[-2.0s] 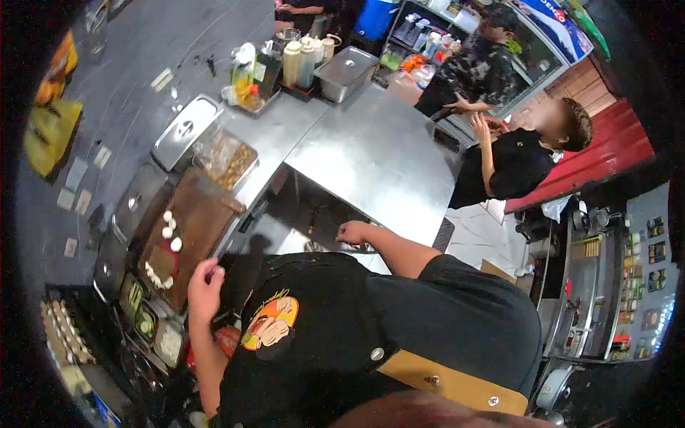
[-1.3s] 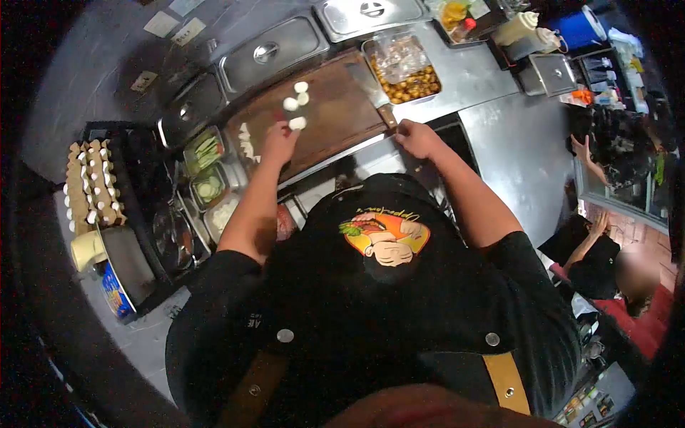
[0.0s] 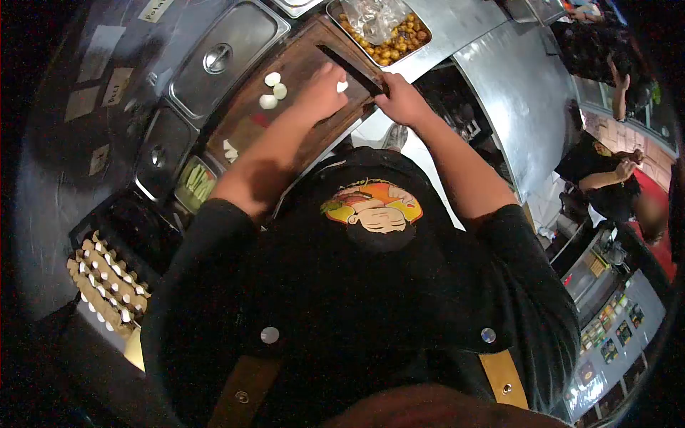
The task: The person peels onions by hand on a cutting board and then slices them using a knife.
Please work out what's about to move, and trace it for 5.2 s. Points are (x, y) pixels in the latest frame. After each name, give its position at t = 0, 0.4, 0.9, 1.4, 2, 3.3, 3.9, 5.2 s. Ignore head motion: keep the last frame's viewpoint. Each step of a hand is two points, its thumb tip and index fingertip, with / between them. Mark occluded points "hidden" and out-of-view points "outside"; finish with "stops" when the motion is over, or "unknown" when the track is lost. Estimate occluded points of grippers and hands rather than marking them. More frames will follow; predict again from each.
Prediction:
kitchen knife with wooden handle: (352, 72) (351, 86) (340, 78) stops
right hand: (377, 94)/(382, 72) (367, 111)/(375, 103) (354, 100)/(359, 94) (356, 101)/(359, 98) (355, 104)/(359, 99) (352, 109)/(358, 103) stops

